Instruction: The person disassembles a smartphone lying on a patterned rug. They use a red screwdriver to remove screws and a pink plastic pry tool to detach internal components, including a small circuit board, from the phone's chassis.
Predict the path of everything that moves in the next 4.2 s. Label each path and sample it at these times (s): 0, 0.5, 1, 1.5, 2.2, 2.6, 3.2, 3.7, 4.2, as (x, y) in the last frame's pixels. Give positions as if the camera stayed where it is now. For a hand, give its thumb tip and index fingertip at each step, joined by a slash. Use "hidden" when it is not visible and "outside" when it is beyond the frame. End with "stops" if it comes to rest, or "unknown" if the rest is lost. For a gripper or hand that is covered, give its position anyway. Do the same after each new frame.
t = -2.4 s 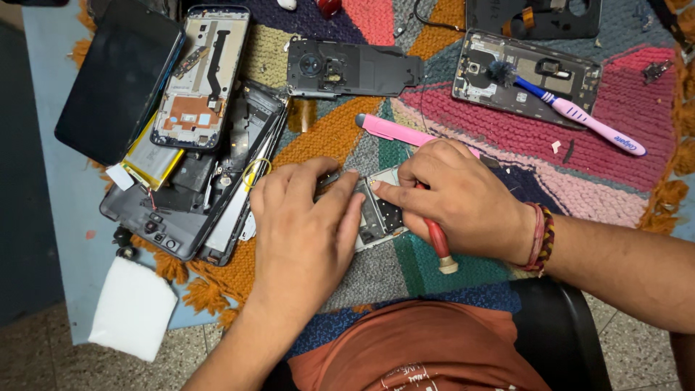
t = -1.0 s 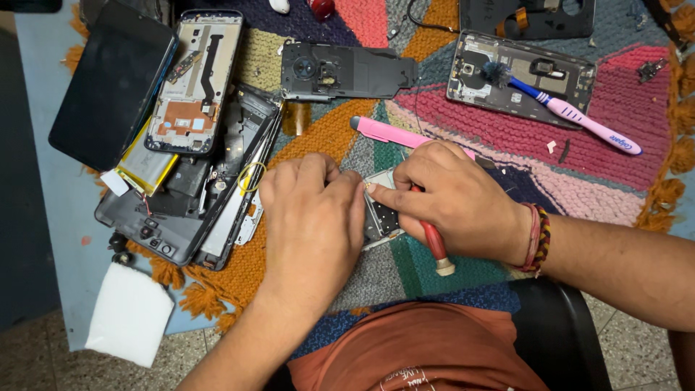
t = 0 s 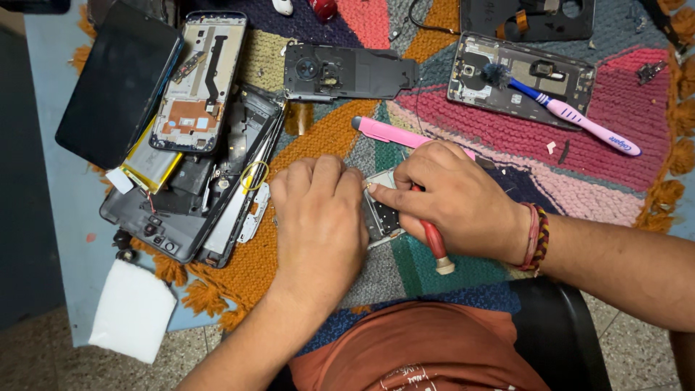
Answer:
left hand: (357, 196)/(357, 176) (355, 191)/(356, 177) (354, 196)/(355, 181) (353, 199)/(353, 185) (354, 192)/(351, 185) (359, 189)/(350, 181) (354, 211)/(353, 184) (351, 192)/(350, 184) (352, 191)/(349, 188)

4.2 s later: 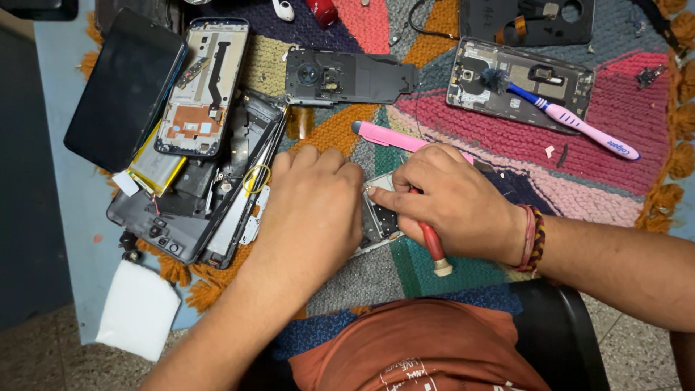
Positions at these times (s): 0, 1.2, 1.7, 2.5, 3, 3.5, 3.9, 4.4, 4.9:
red-handled screwdriver: (430, 237) (428, 238) (429, 239) (441, 248) (443, 294) (441, 294) stops
left hand: (350, 193)/(348, 190) (354, 268)/(362, 233) (353, 269)/(373, 238) (355, 273)/(376, 237) (355, 272)/(375, 235) (354, 272)/(374, 236) (353, 269)/(370, 236) (354, 270)/(371, 236) (370, 263)/(373, 237)
right hand: (405, 223)/(375, 199) (399, 215)/(372, 199) (401, 221)/(375, 203) (406, 230)/(385, 216) (416, 270)/(387, 247) (415, 269)/(389, 249) (413, 270)/(386, 252) stops

